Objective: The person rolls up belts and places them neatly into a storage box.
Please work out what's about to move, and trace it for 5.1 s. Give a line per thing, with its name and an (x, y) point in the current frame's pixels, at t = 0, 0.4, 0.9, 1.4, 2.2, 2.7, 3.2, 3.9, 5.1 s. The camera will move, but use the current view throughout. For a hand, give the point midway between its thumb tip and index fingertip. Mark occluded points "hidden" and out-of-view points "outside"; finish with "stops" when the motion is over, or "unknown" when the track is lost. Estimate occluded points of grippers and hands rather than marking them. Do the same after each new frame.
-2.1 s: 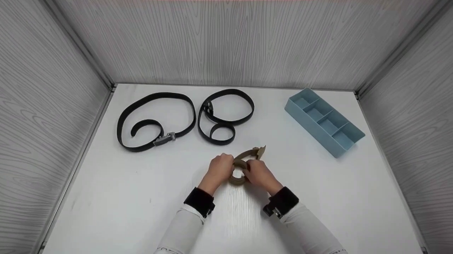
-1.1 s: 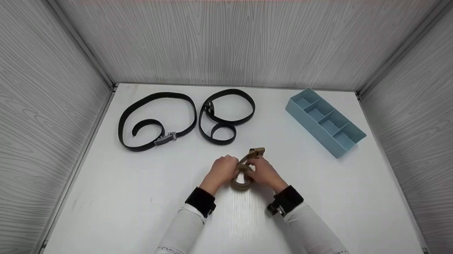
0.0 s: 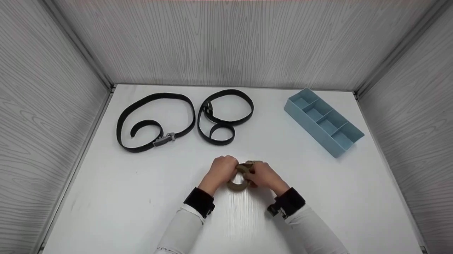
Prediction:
tan belt: (240, 176) (241, 177) (244, 171) (244, 164) (244, 161) (248, 159) (289, 146) (345, 128) (346, 131)
left hand: (231, 166) (238, 163) (239, 157) (236, 151) (234, 148) (237, 148) (226, 157) (218, 161) (217, 162)
right hand: (243, 173) (247, 156) (244, 161) (243, 155) (242, 153) (248, 149) unknown

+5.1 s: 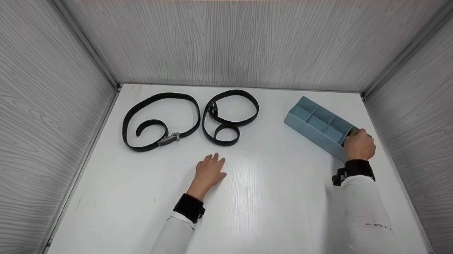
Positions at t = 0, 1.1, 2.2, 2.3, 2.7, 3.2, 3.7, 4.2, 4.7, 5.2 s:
black belt with dark buckle: (229, 121) (229, 121) (229, 121) (229, 121) (228, 122) (227, 125) (223, 128) stops
left hand: (221, 163) (221, 163) (227, 143) (229, 143) (231, 147) (232, 155) (229, 171) (234, 174) stops
right hand: (353, 132) (351, 132) (271, 143) (265, 147) (256, 153) (247, 159) (251, 171) (246, 145) (244, 136) (239, 134)

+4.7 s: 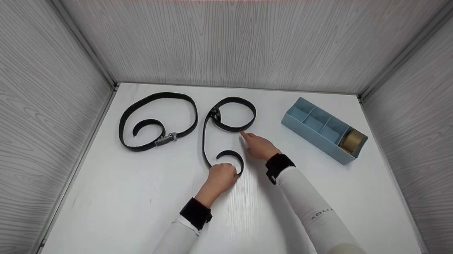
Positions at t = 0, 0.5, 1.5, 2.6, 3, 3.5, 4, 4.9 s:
black belt with dark buckle: (219, 128) (219, 128) (234, 111) stops
left hand: (231, 173) (233, 174) (206, 171) (225, 168) (205, 160) (216, 169) (219, 167) (206, 161)
right hand: (241, 137) (237, 134) (278, 144) (236, 162) (229, 159) (229, 159) (224, 169) (221, 175)

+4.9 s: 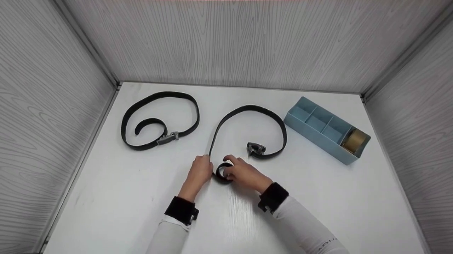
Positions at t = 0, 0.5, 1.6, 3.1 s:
right hand: (223, 174) (223, 174) (222, 171) (257, 155)

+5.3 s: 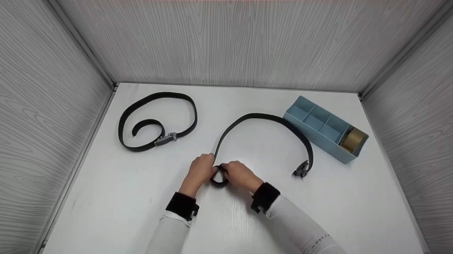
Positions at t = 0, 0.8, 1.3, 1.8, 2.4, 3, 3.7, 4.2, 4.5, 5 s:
black belt with dark buckle: (250, 116) (252, 117) (252, 117) (253, 118) (254, 120) (255, 120) (258, 121) (259, 122) (259, 122) (258, 126)

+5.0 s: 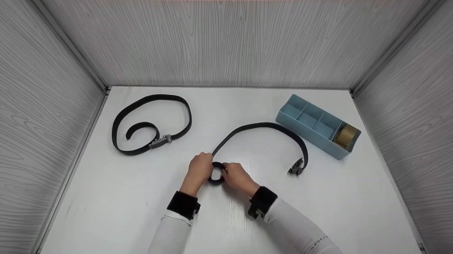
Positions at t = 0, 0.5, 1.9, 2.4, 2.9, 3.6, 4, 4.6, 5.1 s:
black belt with dark buckle: (253, 126) (252, 130) (254, 132) (253, 133) (253, 135) (252, 138) (252, 138) (249, 142) (251, 142)
left hand: (207, 161) (208, 163) (215, 160) (216, 159) (217, 160) stops
right hand: (220, 169) (220, 171) (228, 163) (229, 161) (229, 164) (230, 162) (232, 166) (230, 166) (233, 162)

